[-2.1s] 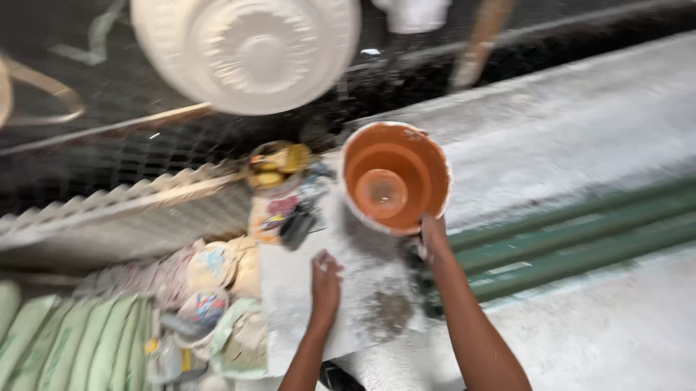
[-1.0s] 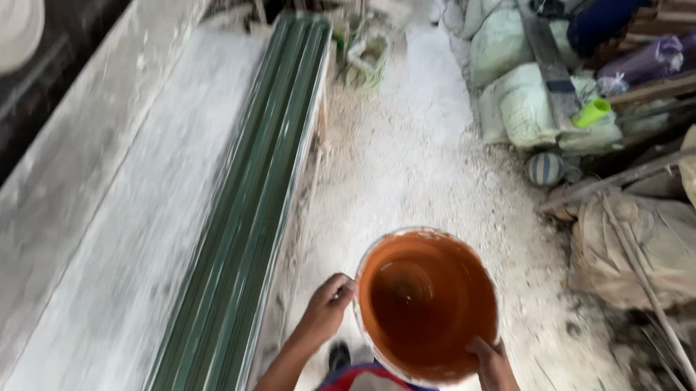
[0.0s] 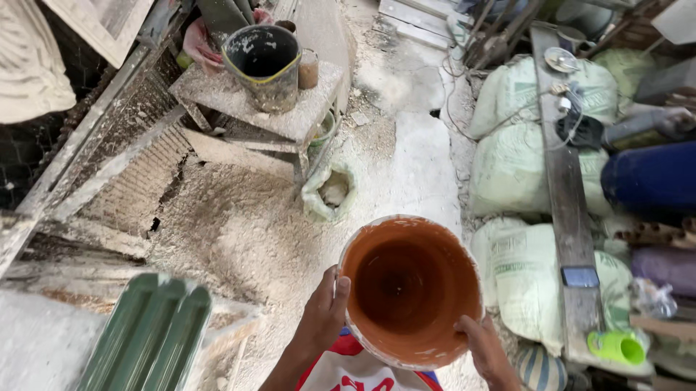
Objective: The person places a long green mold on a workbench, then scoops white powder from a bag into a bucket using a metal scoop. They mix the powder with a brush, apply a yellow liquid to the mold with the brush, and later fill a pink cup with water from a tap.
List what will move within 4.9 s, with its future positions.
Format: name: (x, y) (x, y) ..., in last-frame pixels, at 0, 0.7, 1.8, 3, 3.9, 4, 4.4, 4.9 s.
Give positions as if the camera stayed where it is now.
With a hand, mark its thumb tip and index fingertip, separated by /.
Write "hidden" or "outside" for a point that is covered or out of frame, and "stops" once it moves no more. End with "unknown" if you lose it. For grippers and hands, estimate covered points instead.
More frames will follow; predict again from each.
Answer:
orange plastic bucket: (410, 291) (446, 91) outside outside (300, 40) (302, 59) (302, 79) (276, 44)
left hand: (343, 280)/(340, 267) (403, 75)/(398, 89) outside outside (321, 35)/(326, 50) (317, 50)/(322, 64) (314, 68)/(322, 79) outside
right hand: (464, 324)/(459, 314) (485, 102)/(477, 99) outside outside outside outside/(288, 7) outside outside

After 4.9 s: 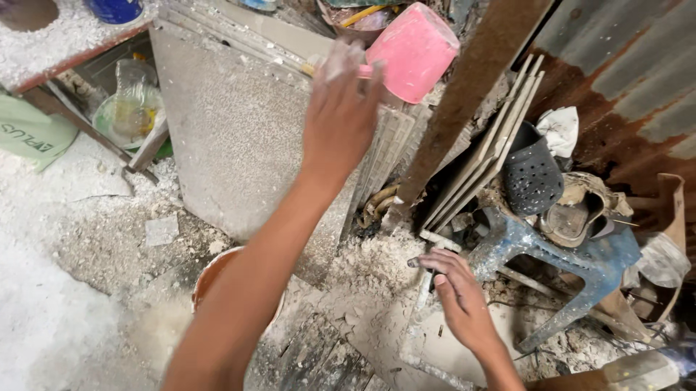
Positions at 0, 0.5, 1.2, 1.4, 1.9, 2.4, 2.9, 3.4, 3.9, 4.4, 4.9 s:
pink plastic cup with handle: (412, 52) (399, 34) (392, 239) (389, 239) (382, 240) stops
left hand: (363, 100)/(373, 63) (338, 151)/(348, 115) (372, 279)/(366, 285) (375, 278)/(366, 283) (367, 278)/(358, 286) (368, 273)/(359, 286) stops
right hand: (439, 275)/(422, 262) (449, 274)/(432, 254) (406, 235)/(423, 227) (402, 225)/(423, 225) (421, 221)/(424, 225) (433, 228)/(419, 218) (430, 228)/(417, 219) (432, 228)/(419, 217) stops

